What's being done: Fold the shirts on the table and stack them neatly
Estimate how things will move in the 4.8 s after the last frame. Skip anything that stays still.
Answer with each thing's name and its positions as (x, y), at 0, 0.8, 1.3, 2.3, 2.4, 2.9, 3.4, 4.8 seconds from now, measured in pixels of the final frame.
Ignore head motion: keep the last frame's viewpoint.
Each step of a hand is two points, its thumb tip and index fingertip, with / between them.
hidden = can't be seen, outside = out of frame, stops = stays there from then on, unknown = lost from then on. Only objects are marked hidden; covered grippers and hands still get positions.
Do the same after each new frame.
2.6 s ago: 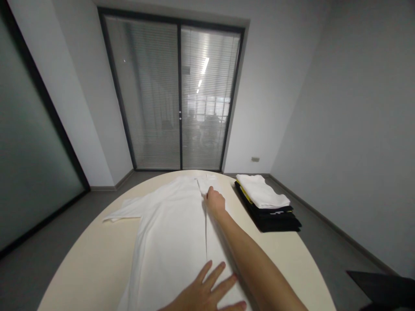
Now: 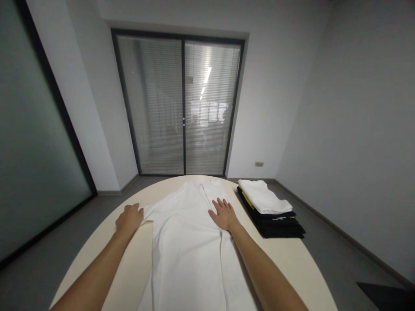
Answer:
white T-shirt: (193, 238) (192, 235) (191, 234) (193, 228) (193, 228) (194, 235) stops
right hand: (210, 211)/(213, 201) (210, 211)/(213, 201) (210, 210)/(213, 201) (214, 198)/(217, 193) (214, 199)/(217, 193) (220, 198)/(221, 198) (214, 220)/(219, 210) (215, 219)/(218, 210)

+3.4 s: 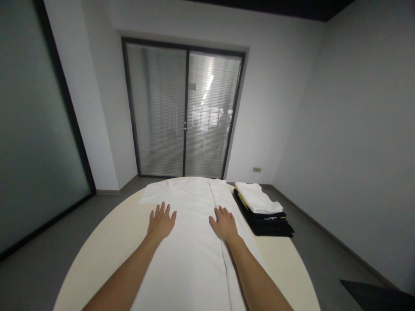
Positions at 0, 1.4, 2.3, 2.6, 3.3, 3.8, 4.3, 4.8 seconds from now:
left hand: (174, 213)/(169, 206) (171, 214)/(163, 204) (158, 205)/(151, 200) (152, 203)/(150, 203) (152, 193)/(151, 188) (180, 214)/(184, 205) (175, 210)/(172, 199) (175, 211)/(174, 203)

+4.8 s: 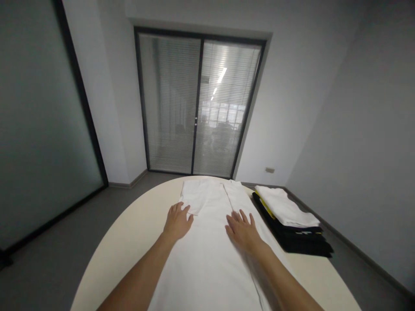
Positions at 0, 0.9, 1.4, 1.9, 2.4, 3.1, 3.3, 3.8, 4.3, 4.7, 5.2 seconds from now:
white T-shirt: (206, 239) (206, 233) (207, 234) (211, 237) (214, 238) (218, 239) (218, 240) (219, 240) (221, 241) (225, 243) (226, 243)
left hand: (191, 214)/(189, 206) (189, 214)/(187, 204) (190, 214)/(186, 203) (185, 206)/(184, 204) unknown
right hand: (228, 225)/(227, 216) (196, 198)/(196, 193) (197, 196)/(198, 195) (226, 218)/(228, 210) stops

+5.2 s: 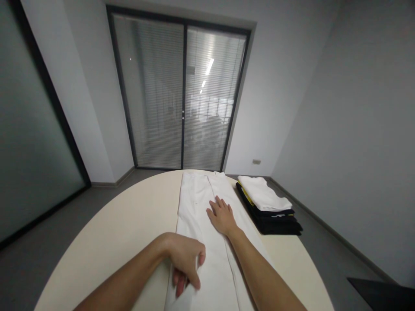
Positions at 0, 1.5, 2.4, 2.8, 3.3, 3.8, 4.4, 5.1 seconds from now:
left hand: (200, 307)/(202, 267) (206, 276)/(211, 270) (193, 273)/(199, 270) (187, 276)/(193, 273) (197, 281)/(203, 278) (198, 281)/(202, 274) (206, 277)/(207, 277) (213, 303)/(222, 291)

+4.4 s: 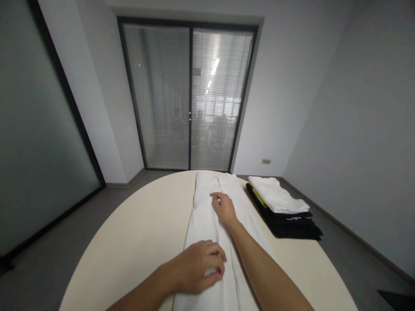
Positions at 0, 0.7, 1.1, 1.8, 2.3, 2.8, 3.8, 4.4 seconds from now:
left hand: (220, 280)/(221, 280) (229, 307)/(238, 296) outside outside/(242, 301) outside outside outside (214, 261)/(217, 235)
right hand: (215, 199)/(210, 197) (216, 203)/(214, 198) (217, 202)/(215, 195) (218, 201)/(215, 196) (218, 201)/(217, 195) (218, 201)/(217, 195) (218, 207)/(216, 199) (217, 211)/(218, 204)

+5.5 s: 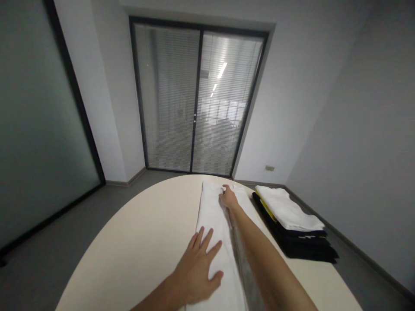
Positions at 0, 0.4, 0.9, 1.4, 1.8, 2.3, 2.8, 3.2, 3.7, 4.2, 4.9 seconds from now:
white T-shirt: (227, 244) (231, 246) (227, 251) (227, 251) (227, 251) (227, 251) (228, 255) stops
left hand: (222, 276)/(223, 242) (219, 275)/(221, 244) (219, 267)/(217, 241) (219, 261)/(213, 234) (215, 251)/(209, 228) (221, 274)/(222, 249) (224, 270)/(228, 274) (225, 273)/(227, 277) (225, 296)/(231, 258) (227, 292)/(228, 251) outside/(230, 263)
right hand: (223, 195)/(223, 187) (222, 199)/(222, 194) (214, 218)/(220, 207) (220, 209)/(220, 204) (231, 239)/(235, 222) (231, 258)/(227, 234) (233, 256)/(222, 250) (233, 257)/(224, 257) (234, 261)/(227, 252) (229, 259)/(224, 232) (234, 283)/(228, 241)

